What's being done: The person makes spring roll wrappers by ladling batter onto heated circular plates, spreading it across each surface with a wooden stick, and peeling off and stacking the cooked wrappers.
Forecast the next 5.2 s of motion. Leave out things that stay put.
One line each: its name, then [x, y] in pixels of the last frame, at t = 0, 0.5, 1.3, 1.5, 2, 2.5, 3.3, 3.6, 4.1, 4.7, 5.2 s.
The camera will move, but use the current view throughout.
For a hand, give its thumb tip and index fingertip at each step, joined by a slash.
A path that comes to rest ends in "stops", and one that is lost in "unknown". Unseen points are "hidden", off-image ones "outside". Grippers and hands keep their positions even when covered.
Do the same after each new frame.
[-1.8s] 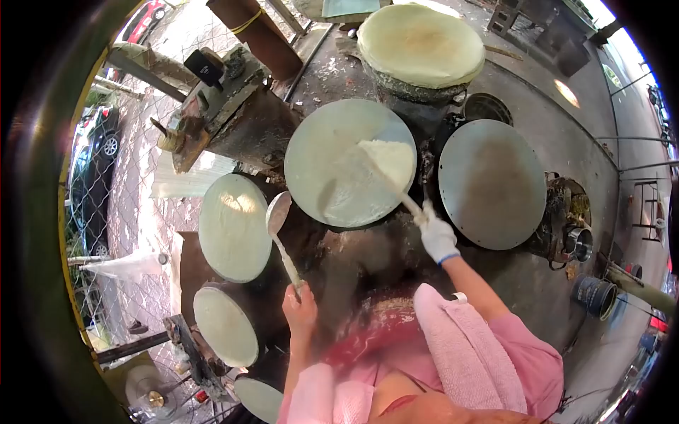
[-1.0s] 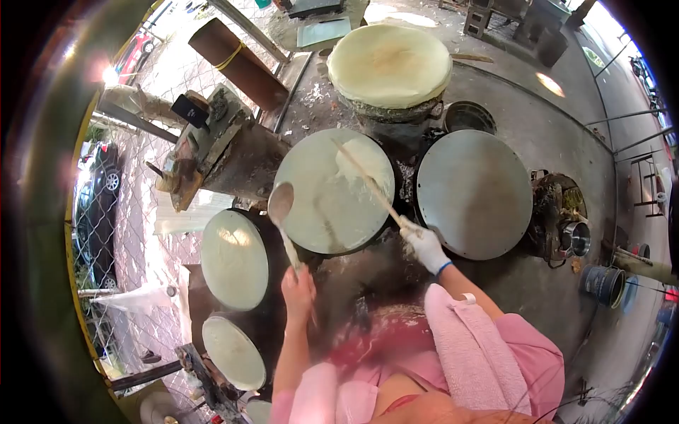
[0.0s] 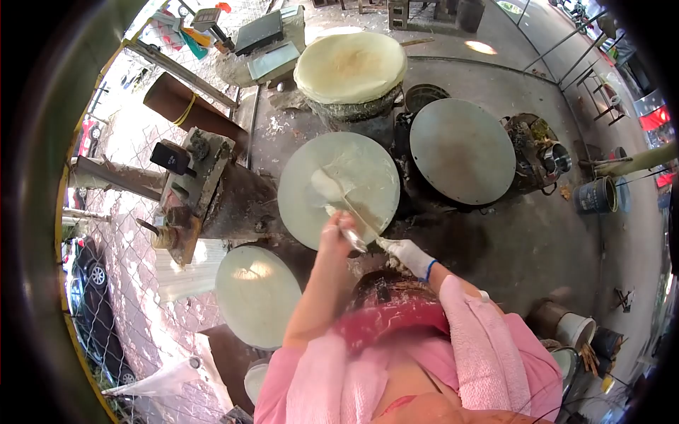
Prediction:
metal ladle with wrapped handle: [335, 212] [408, 128] [447, 133] [445, 151] [452, 154] [465, 174] [466, 195] [464, 206] [448, 187] [498, 207] [476, 258]
long flat wooden stick: [359, 215] [459, 157] [505, 134] [486, 138] [494, 133] [482, 123] [474, 122] [473, 120] [475, 139] [508, 163] [502, 172]
left hand: [338, 211]/[343, 213] [405, 143]/[416, 154] [461, 164]/[456, 165] [460, 182]/[457, 186] [480, 185]/[479, 184] [488, 194]/[491, 198] [491, 213]/[495, 218] [486, 220]/[490, 228] [466, 209]/[461, 216] [513, 237]/[509, 241] [498, 282]/[495, 286]
right hand: [385, 246]/[379, 244] [482, 204]/[477, 197] [521, 168]/[520, 162] [509, 171]/[505, 168] [520, 152]/[515, 148] [512, 137]/[504, 138] [503, 128]/[495, 128] [506, 125]/[496, 122] [502, 132]/[493, 132] [527, 190]/[523, 196] [511, 194]/[509, 204]

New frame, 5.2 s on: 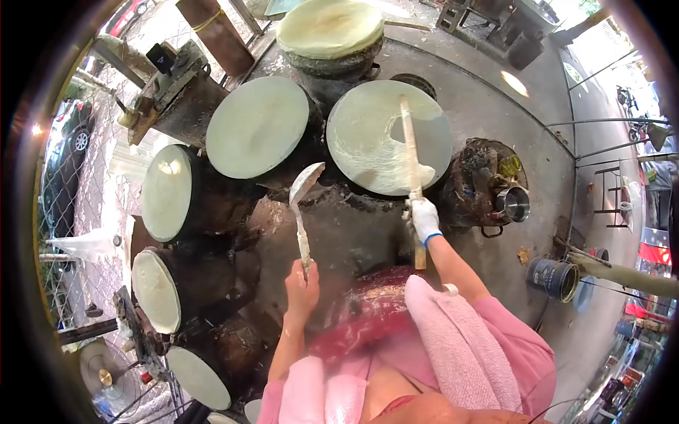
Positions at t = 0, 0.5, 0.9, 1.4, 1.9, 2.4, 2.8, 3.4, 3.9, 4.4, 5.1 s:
metal ladle with wrapped handle: [300, 225] [352, 214] [370, 211] [365, 221] [396, 193] [393, 147] [401, 159] [360, 189] [208, 330] [199, 394] [186, 396]
long flat wooden stick: [413, 170] [421, 181] [439, 168] [425, 108] [465, 155] [444, 162] [423, 181] [436, 159] [291, 230] [144, 272] [101, 277]
thin round spring roll wrapper: [156, 289] [156, 289] [156, 289] [156, 289] [156, 289] [156, 289] [156, 289] [156, 289] [156, 289] [156, 289] [126, 310]
left hand: [314, 263]/[312, 267] [372, 252]/[371, 257] [391, 248]/[391, 256] [388, 259]/[388, 266] [415, 230]/[414, 236] [402, 166]/[401, 175] [409, 165]/[411, 172] [359, 216]/[374, 215] [219, 342]/[229, 339] [209, 401]/[207, 395] [194, 403]/[188, 394]
right hand: [412, 197]/[406, 207] [435, 199]/[438, 206] [456, 183]/[452, 186] [443, 124]/[441, 110] [478, 177]/[472, 172] [468, 190]/[462, 183] [437, 219]/[432, 212] [454, 191]/[451, 184] [344, 253]/[341, 236] [154, 282]/[160, 279] [122, 287]/[118, 280]

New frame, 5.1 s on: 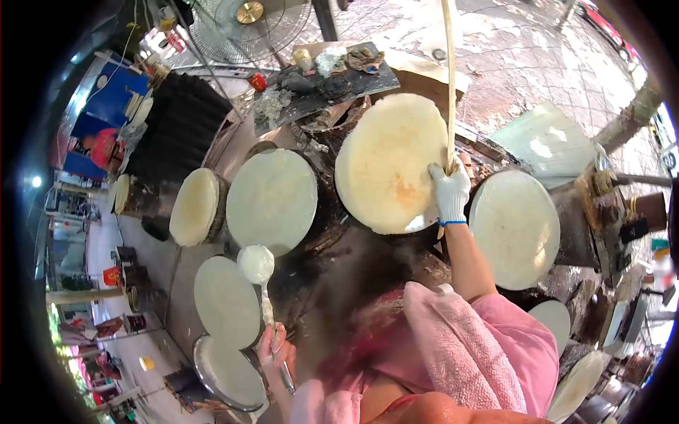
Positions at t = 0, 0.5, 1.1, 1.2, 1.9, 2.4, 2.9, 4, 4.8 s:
metal ladle with wrapped handle: [266, 305] [319, 277] [398, 376] [398, 387] [271, 417] [235, 373] [257, 390] [197, 422] [365, 231]
long flat wooden stick: [452, 111] [576, 366] [582, 396] [575, 381] [459, 378] [271, 377] [272, 387] [281, 366] [465, 244]
thin round spring roll wrapper: [394, 163] [513, 348] [581, 395] [576, 389] stops
left hand: [263, 328]/[276, 327] [303, 286]/[316, 296] [372, 386]/[388, 391] [375, 396]/[391, 403] outside [239, 384]/[241, 386] [259, 394]/[268, 397] outside [357, 241]/[369, 257]
right hand: [434, 167]/[442, 153] [549, 380]/[558, 368] [580, 406]/[589, 397] [569, 402]/[578, 394] [444, 409]/[444, 398] [294, 409]/[298, 398] [295, 408]/[298, 396] [317, 396]/[317, 383] [466, 302]/[474, 287]

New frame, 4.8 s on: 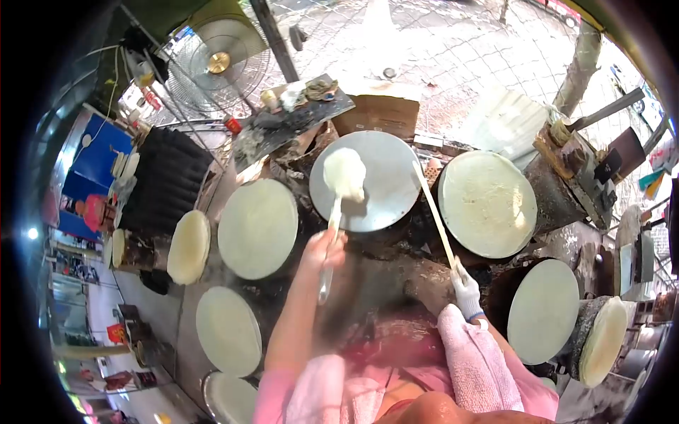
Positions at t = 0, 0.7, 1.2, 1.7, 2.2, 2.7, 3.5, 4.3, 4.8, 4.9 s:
metal ladle with wrapped handle: [335, 215] [335, 156] [294, 175] [277, 189] [283, 205] [283, 216] [310, 212] [261, 221] [270, 224] [278, 223]
long flat wooden stick: [437, 220] [381, 174] [377, 162] [387, 150] [372, 161] [366, 172] [367, 185] [340, 205] [375, 195] [380, 191]
left hand: [330, 226]/[344, 239] [339, 179]/[333, 177] [301, 198]/[299, 206] [293, 209]/[295, 214] [299, 225]/[301, 231] [297, 235]/[299, 241] [309, 236]/[302, 238] [266, 249]/[266, 255] [282, 252]/[281, 258] [290, 253]/[290, 257]
right hand: [454, 274]/[458, 259] [383, 203]/[381, 210] [398, 187]/[400, 189] [413, 170]/[412, 172] [404, 170]/[401, 174] [409, 171]/[404, 173] [410, 183]/[406, 186] [335, 228]/[340, 236] [386, 229]/[393, 237] [388, 222]/[394, 232]

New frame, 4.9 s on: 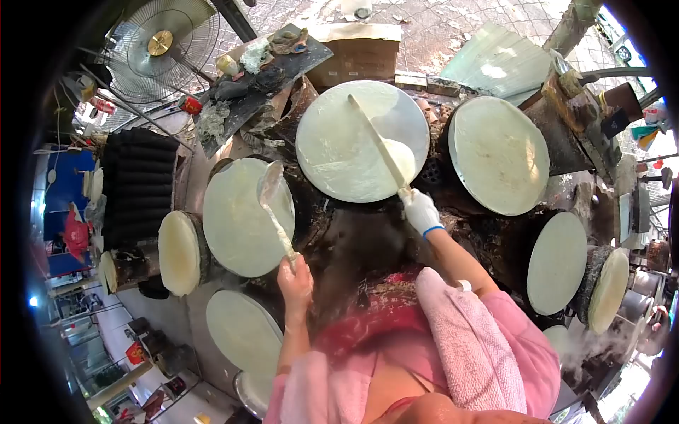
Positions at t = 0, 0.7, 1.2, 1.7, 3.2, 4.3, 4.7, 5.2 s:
metal ladle with wrapped handle: [276, 223] [309, 219] [312, 217] [347, 150] [434, 147] [453, 109] [510, 133] [562, 179]
long flat wooden stick: [386, 155] [401, 140] [388, 119] [422, 153] [557, 149] [595, 87] [667, 254] [625, 273]
thin round spring roll wrapper: [499, 156] [499, 156] [499, 156] [499, 156] [499, 156] [548, 151] [626, 272] [629, 296]
left hand: [300, 255]/[302, 260] [333, 248]/[333, 251] [335, 247]/[336, 253] [357, 173]/[356, 181] [403, 157]/[436, 165] [435, 117]/[445, 129] [491, 133]/[504, 146] [550, 181]/[557, 193]
right hand: [402, 191]/[409, 199] [434, 177]/[443, 160] [416, 160]/[420, 140] [440, 182]/[434, 179] [551, 193]/[565, 183] [600, 158]/[601, 144] [655, 287]/[660, 276] [625, 297]/[629, 288]

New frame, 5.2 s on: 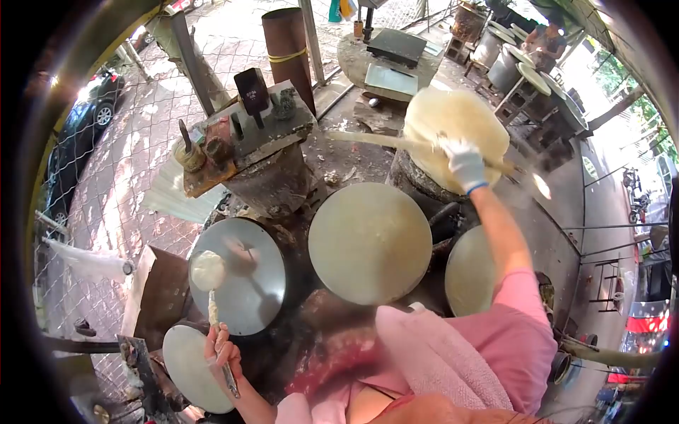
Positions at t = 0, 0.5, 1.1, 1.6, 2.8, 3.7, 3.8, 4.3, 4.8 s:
metal ladle with wrapped handle: [212, 307] [215, 286] [212, 261] [183, 319] [198, 350] [198, 342] [201, 338] [244, 349] [196, 376]
long flat wooden stick: [416, 145] [432, 162] [262, 264] [247, 256] [225, 265] [234, 290] [239, 284] [255, 303] [214, 322]
thin round spring roll wrapper: [456, 138] [449, 145] stops
left hand: [208, 330]/[220, 326] [210, 307]/[217, 304] [220, 285]/[211, 283] [196, 337]/[198, 340] [217, 366]/[223, 370] [213, 355]/[215, 360] [214, 350]/[214, 356] [259, 376]/[255, 378] [215, 393]/[219, 395]
right hand: [451, 150]/[441, 139] [466, 183]/[460, 169] [288, 298]/[289, 277] [263, 295]/[270, 285] [249, 265]/[252, 260] [263, 270]/[262, 271] [263, 258]/[261, 256] [289, 290]/[287, 283] [236, 345]/[245, 346]

